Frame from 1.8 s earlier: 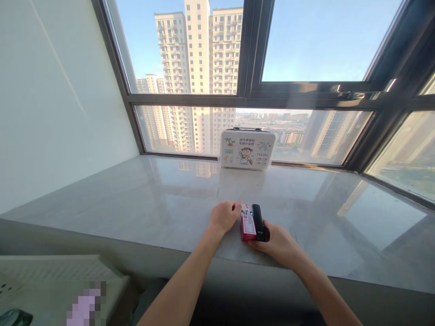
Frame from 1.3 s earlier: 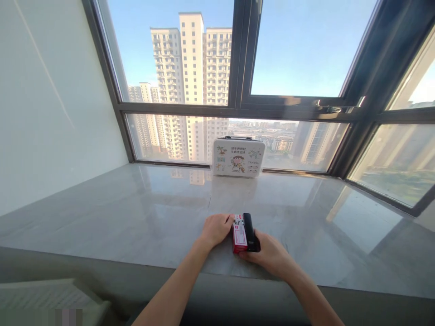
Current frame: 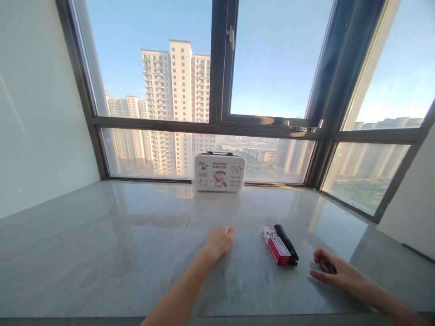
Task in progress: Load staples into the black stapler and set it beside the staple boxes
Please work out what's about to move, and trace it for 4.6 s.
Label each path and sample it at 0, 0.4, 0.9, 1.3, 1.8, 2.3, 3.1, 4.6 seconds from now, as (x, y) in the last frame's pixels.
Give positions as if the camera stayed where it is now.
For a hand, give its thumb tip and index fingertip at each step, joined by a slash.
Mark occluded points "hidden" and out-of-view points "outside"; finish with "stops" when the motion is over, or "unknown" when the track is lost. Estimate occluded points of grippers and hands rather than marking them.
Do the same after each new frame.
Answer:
right hand: (309, 273)/(310, 267) (242, 268)/(249, 280) (219, 263)/(220, 243) stops

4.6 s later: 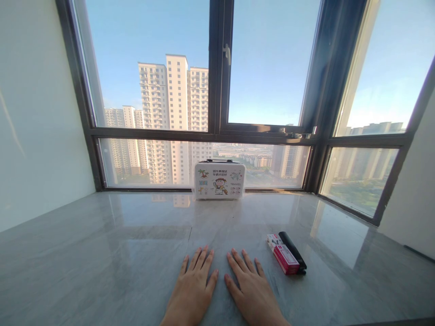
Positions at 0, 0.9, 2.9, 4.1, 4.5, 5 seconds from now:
black stapler: (293, 252) (293, 252) (234, 254) (245, 266) (228, 261) (241, 261)
small white staple box: (273, 241) (273, 241) (210, 241) (213, 238) stops
pink staple box: (286, 257) (286, 257) (200, 255) (211, 262) (229, 286) (229, 286)
pink staple box: (285, 265) (285, 265) (197, 266) (158, 285) stops

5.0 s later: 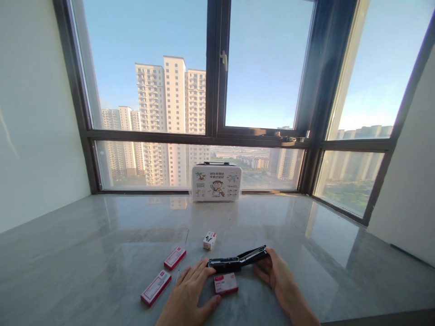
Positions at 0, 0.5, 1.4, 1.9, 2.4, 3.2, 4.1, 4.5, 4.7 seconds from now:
black stapler: (237, 262) (238, 263) (238, 263) (238, 263) (238, 263) (222, 260) stops
pink staple box: (226, 283) (226, 285) (217, 288) (221, 287) (229, 289) (232, 287) (161, 294) (164, 290) (164, 289)
left hand: (217, 298)/(217, 272) (214, 299)/(214, 282) (211, 303)/(212, 284) (210, 286)/(202, 285) (218, 279)/(219, 291) (218, 280)/(222, 281) (165, 293)/(158, 291) (174, 287)/(163, 280) (170, 285)/(168, 260)
right hand: (268, 244)/(260, 248) (234, 273)/(237, 286) (216, 266)/(214, 268) (233, 276)/(234, 280) (247, 273)/(259, 292) (214, 266)/(221, 258) (217, 263)/(221, 255) stops

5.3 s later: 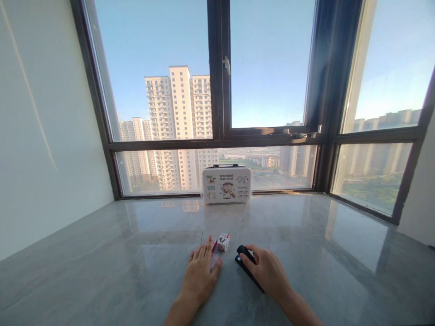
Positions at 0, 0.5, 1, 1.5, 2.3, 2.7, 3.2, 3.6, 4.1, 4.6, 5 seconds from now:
black stapler: (249, 266) (230, 270) (183, 272) (186, 273) stops
small white staple box: (223, 242) (215, 257) (176, 256) (178, 256) stops
pink staple box: (215, 260) hidden hidden hidden hidden hidden hidden hidden (174, 284) stops
pink staple box: (213, 246) (206, 254) (169, 254) (171, 255) (172, 255) (173, 255) (173, 256) (173, 254) (173, 259) stops
left hand: (219, 260)/(213, 237) (211, 275)/(212, 258) (170, 272)/(176, 256) (173, 271)/(179, 255) (175, 272)/(181, 256) (176, 272)/(181, 256) (176, 273)/(180, 256) (177, 271)/(181, 256) (212, 284)/(218, 265) (236, 273)/(231, 254) (234, 273)/(231, 255)
right hand: (244, 255)/(245, 250) (228, 259)/(225, 264) (184, 264)/(183, 265) (188, 271)/(188, 279) (188, 269)/(186, 280) (189, 269)/(186, 283) (189, 269)/(186, 283) (190, 269)/(186, 280) (236, 255)/(233, 248) (252, 267)/(256, 250) (253, 267)/(256, 251)

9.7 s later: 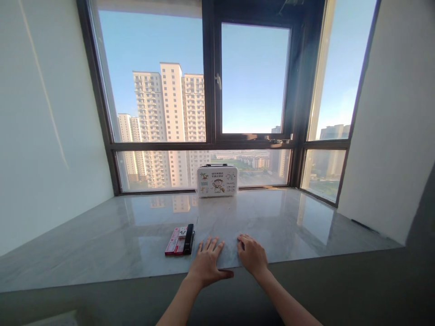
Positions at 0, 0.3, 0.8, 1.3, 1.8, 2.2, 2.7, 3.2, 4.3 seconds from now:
black stapler: (189, 239) (189, 239) (189, 239) (189, 239) (189, 238) (224, 231) (235, 227) stops
pink staple box: (179, 246) (179, 246) (179, 246) (179, 246) (179, 246) (179, 246) (179, 246) (184, 245) (225, 242)
left hand: (233, 279)/(226, 242) (234, 279)/(226, 242) (235, 279)/(226, 244) (235, 276)/(227, 243) (222, 284)/(226, 270) (226, 248)/(225, 236) (223, 244)/(222, 232) (199, 253)/(201, 247) (219, 245)/(218, 231)
right hand: (242, 242)/(238, 237) (244, 242)/(240, 242) (244, 244)/(243, 249) (243, 242)/(241, 245) (184, 231)/(190, 221) (223, 231)/(218, 222) (254, 215)/(250, 215) (237, 237)/(236, 241) (227, 240)/(225, 239)

